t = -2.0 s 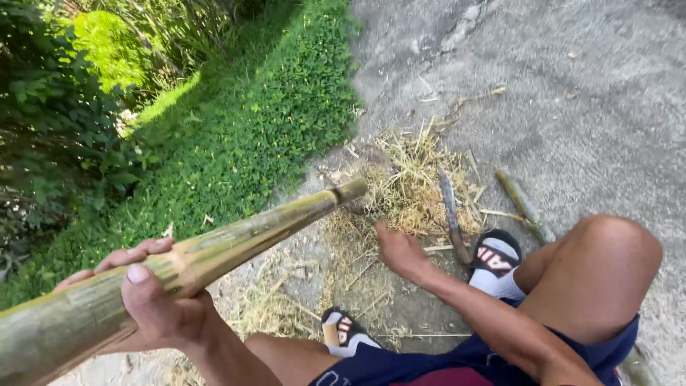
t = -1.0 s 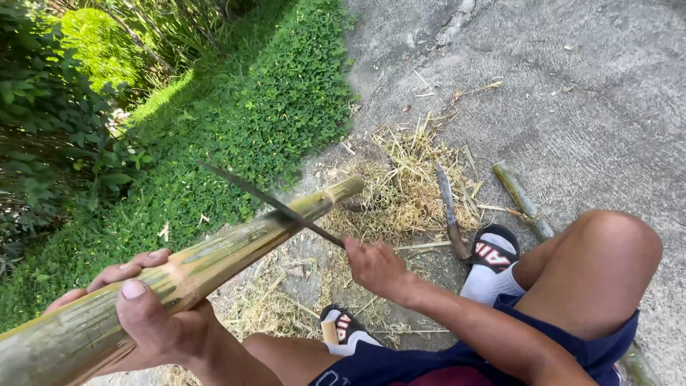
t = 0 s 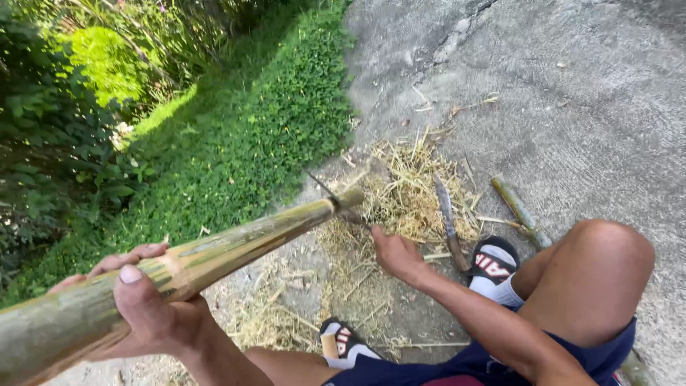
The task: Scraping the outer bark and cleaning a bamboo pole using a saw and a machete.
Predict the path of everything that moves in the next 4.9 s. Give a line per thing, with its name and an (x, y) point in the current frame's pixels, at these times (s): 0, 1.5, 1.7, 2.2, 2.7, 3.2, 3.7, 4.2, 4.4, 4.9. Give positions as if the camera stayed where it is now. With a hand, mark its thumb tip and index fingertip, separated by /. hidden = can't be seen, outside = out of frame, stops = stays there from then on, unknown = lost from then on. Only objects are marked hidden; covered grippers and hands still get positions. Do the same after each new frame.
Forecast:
long bamboo pole: (188, 269) (195, 275) (197, 274) (190, 284) (193, 278) (194, 279) (198, 272) (203, 274) (203, 276) (203, 279)
long dark machete: (354, 218) (317, 221) (301, 230) (342, 225) (340, 226) (307, 231) (356, 226) (375, 223) (338, 232) (324, 229)
left hand: (123, 270)/(61, 283) (135, 281)/(79, 293) (141, 289)/(79, 298) (133, 299)/(65, 309) (136, 292)/(75, 304) (129, 295)/(57, 297) (132, 276)/(66, 295) (143, 277)/(92, 295) (147, 287)/(92, 289) (146, 293)/(72, 294)
right hand: (381, 237)/(379, 239) (345, 249)/(353, 269) (337, 254)/(345, 265) (356, 240)/(366, 258) (357, 244)/(356, 260) (342, 257)/(353, 270) (362, 241)/(362, 261) (383, 238)/(384, 252) (361, 245)/(367, 271) (352, 255)/(354, 266)

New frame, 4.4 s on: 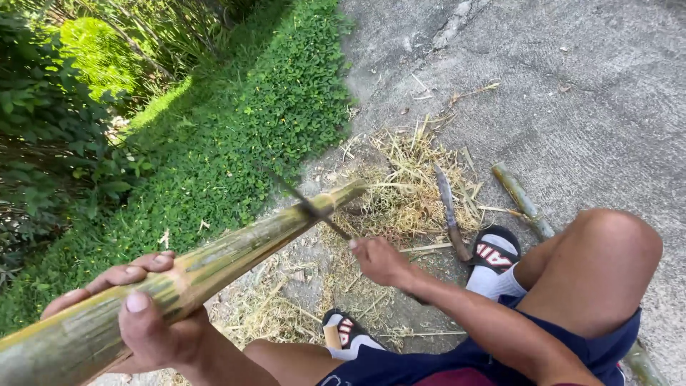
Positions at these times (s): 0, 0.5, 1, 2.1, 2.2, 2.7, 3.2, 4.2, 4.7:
long bamboo pole: (191, 279) (191, 282) (189, 275) (186, 270) (183, 269) (151, 272) (183, 273) stops
long dark machete: (333, 226) (319, 223) (358, 216) (329, 221) (348, 221) (355, 226) (331, 225) (338, 222) (346, 221)
left hand: (131, 293)/(76, 297) (131, 299)/(55, 303) (129, 287)/(76, 293) (121, 285)/(58, 281) (119, 283)/(62, 281) (101, 282)/(20, 282) (127, 301)/(67, 288) (119, 305)/(72, 287) (113, 314)/(74, 299)
right hand: (357, 239)/(365, 264) (347, 249)/(351, 259) (370, 232)/(375, 252) (357, 241)/(371, 260) (360, 239)/(373, 255) (369, 236)/(378, 259) (346, 245)/(349, 263) (348, 240)/(358, 255) (351, 231)/(361, 255)

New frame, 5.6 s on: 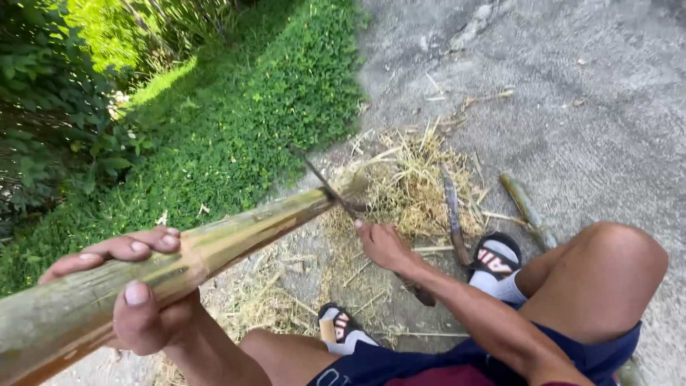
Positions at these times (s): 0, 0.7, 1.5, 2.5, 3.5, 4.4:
long bamboo pole: (198, 254) (180, 255) (157, 272) (170, 279) (176, 265) (178, 262)
long dark machete: (350, 212) (343, 220) (354, 214) (335, 227) (361, 213) (349, 216)
left hand: (132, 279)/(84, 262) (134, 278)/(85, 265) (153, 267)/(104, 258) (132, 292)/(92, 283) (122, 286)/(76, 267) (120, 274)/(72, 262)

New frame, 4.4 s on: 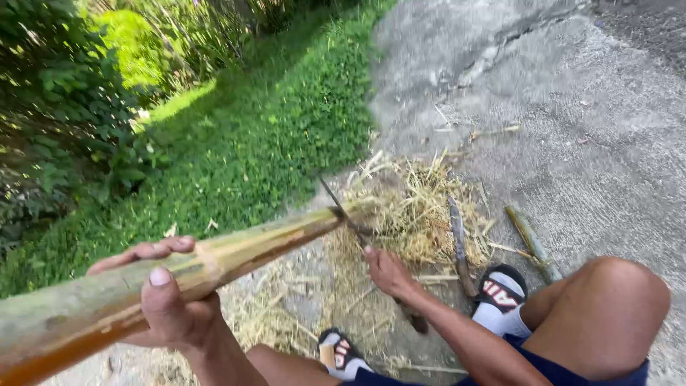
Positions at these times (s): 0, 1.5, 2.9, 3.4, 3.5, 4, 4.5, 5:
long dark machete: (359, 235) (337, 232) (345, 239) (372, 231) (366, 233) (346, 247) (342, 234) (339, 238)
left hand: (155, 270)/(112, 255) (148, 270)/(93, 253) (145, 263)/(102, 259) (147, 259)/(95, 254) (148, 259)/(101, 255) (151, 259)/(103, 257) (148, 255)/(93, 251) (138, 253)/(88, 252)
right hand: (366, 250)/(374, 272) (361, 255)/(367, 277) (360, 261)/(369, 277) (377, 240)/(384, 264) (377, 243)/(383, 268) (364, 256)/(366, 274) (362, 254)/(368, 272) (356, 261)/(366, 278)

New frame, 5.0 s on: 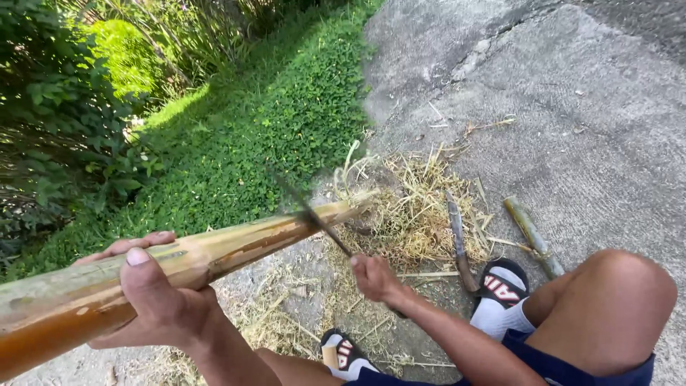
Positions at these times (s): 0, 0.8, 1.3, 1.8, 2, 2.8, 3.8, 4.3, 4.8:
long bamboo pole: (195, 259) (196, 261) (179, 224) (172, 201) (171, 213) (179, 264) (188, 258) (181, 263) (178, 266)
long dark machete: (334, 238) (343, 242) (397, 256) (407, 284) (412, 279) (324, 253) (344, 251) (323, 251) (309, 252)
left hand: (129, 254)/(80, 255) (133, 253)/(83, 257) (131, 198)/(93, 187) (125, 173)/(5, 188) (123, 188)/outside (108, 253)/(49, 247) (122, 255)/(64, 248) (121, 258)/(67, 246) (109, 262)/(53, 247)
right hand: (352, 261)/(362, 277) (359, 261)/(368, 278) (403, 271)/(403, 295) (415, 289)/(407, 310) (422, 286)/(412, 307) (344, 273)/(343, 287) (354, 264)/(352, 277) (345, 269)/(352, 289) (344, 270)/(347, 287)

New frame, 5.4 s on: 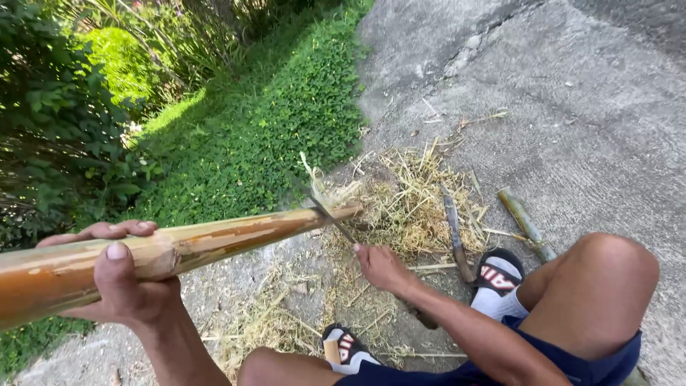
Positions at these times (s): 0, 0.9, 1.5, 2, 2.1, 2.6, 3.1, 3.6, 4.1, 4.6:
long dark machete: (347, 235) (321, 236) (327, 234) (337, 233) (328, 234) (310, 239) (309, 242) (326, 241) (337, 240) (338, 235)
left hand: (109, 244)/(64, 234) (114, 237)/(56, 234) (121, 237)/(67, 236) (119, 234)/(72, 232) (116, 233)/(72, 228) (113, 239)/(62, 240) (111, 243)/(68, 250) (116, 236)/(72, 242) (105, 244)/(60, 254) (108, 231)/(53, 240)
right hand: (357, 243)/(362, 264) (344, 256)/(350, 273) (346, 255)/(351, 272) (353, 245)/(355, 262) (348, 254)/(349, 271) (346, 258)/(347, 273) (339, 263)/(343, 277) (344, 258)/(347, 272) (349, 253)/(354, 272) (351, 255)/(359, 278)

